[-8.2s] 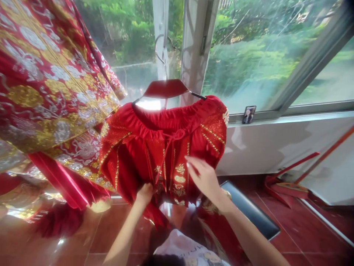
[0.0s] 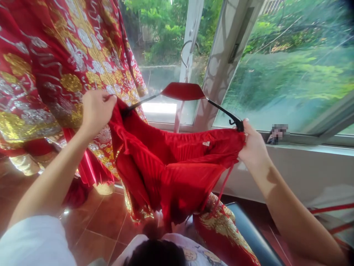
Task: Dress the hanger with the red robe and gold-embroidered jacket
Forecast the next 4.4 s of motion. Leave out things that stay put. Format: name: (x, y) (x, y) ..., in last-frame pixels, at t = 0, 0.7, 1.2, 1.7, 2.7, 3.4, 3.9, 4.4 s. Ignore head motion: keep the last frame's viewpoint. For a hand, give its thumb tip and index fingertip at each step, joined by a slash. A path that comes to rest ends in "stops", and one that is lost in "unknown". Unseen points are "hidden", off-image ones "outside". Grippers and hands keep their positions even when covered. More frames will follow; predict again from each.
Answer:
red pleated garment with gold embroidery: (174, 170) (182, 165) (186, 163) (180, 162) (167, 162) (175, 158) (180, 156) (184, 153)
left hand: (117, 99)/(107, 108) (238, 96)/(221, 102) (229, 94)/(220, 104) (227, 95)/(233, 79) (111, 92)/(107, 93) (163, 97)/(167, 96) (224, 97)/(212, 98) (216, 98)/(222, 78)

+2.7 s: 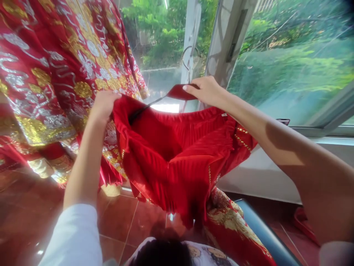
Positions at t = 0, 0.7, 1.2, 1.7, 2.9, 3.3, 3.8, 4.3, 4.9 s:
red pleated garment with gold embroidery: (174, 159) (183, 153) (186, 153) (190, 149) (183, 147) (189, 147) (188, 146) (185, 146) (186, 149)
red-topped hanger with metal hook: (185, 92) (185, 91) (184, 90) (184, 91) (185, 91) (195, 87) (179, 89) (179, 88) (192, 89)
left hand: (120, 95)/(117, 97) (169, 97)/(172, 96) (225, 94)/(214, 96) (218, 96)/(222, 77) (151, 97)/(146, 108) (192, 93)/(193, 88) (218, 90)/(210, 97) (219, 94)/(211, 97) (201, 84)/(204, 77)
right hand: (183, 89)/(194, 94) (188, 89)/(192, 92) (240, 117)/(236, 119) (260, 78)/(247, 79) (190, 87)/(196, 94) (229, 100)/(232, 111) (246, 83)/(242, 95) (246, 108)/(236, 112) (247, 108)/(247, 113)

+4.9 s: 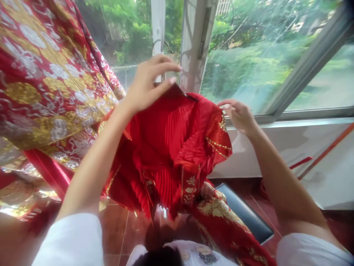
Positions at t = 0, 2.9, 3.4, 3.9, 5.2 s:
red pleated garment with gold embroidery: (169, 151) (170, 157) (172, 154) (168, 156) (161, 149)
left hand: (174, 83)/(176, 75) (145, 100)/(141, 101) (140, 103)/(140, 98) (121, 104)/(121, 116) (160, 168)/(158, 176)
right hand: (220, 105)/(220, 110) (216, 117)/(230, 123) (210, 102)/(215, 108) (213, 100)/(210, 115) (162, 160)/(168, 170)

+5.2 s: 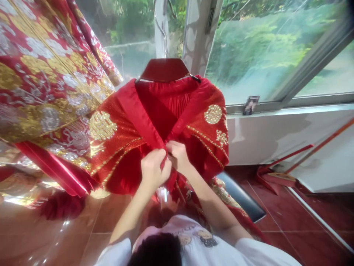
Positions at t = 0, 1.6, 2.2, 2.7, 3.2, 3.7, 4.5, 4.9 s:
red pleated garment with gold embroidery: (163, 140) (171, 142) (170, 145) (169, 144) stops
left hand: (162, 160)/(160, 169) (165, 172)/(166, 170) (166, 183)/(166, 183) (164, 182)/(168, 182) (163, 185)/(167, 185) (161, 184)/(165, 184) (156, 172)/(163, 181) (162, 179)/(165, 179)
right hand: (164, 152)/(171, 162) (171, 185)/(172, 188) (167, 180)/(169, 183) unknown

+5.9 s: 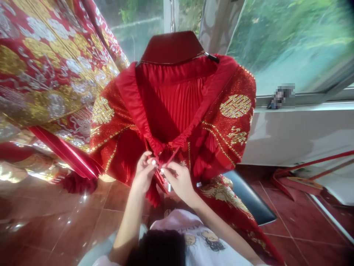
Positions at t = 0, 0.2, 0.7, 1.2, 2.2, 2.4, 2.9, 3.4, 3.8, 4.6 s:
red pleated garment with gold embroidery: (171, 133) (171, 133) (171, 135) (172, 136) (170, 141) (170, 144) (170, 139) (170, 144) (168, 146) (167, 150)
left hand: (155, 161)/(151, 155) (153, 170)/(154, 170) (158, 166)/(153, 161) unknown
right hand: (163, 169)/(161, 171) (162, 170)/(160, 173) (163, 169)/(162, 173) (166, 170)/(164, 172) (244, 102)/(235, 106) (212, 106)/(207, 108) (177, 113)/(174, 117) (178, 112)/(171, 115) (221, 80)/(217, 81) (176, 89)/(176, 45)

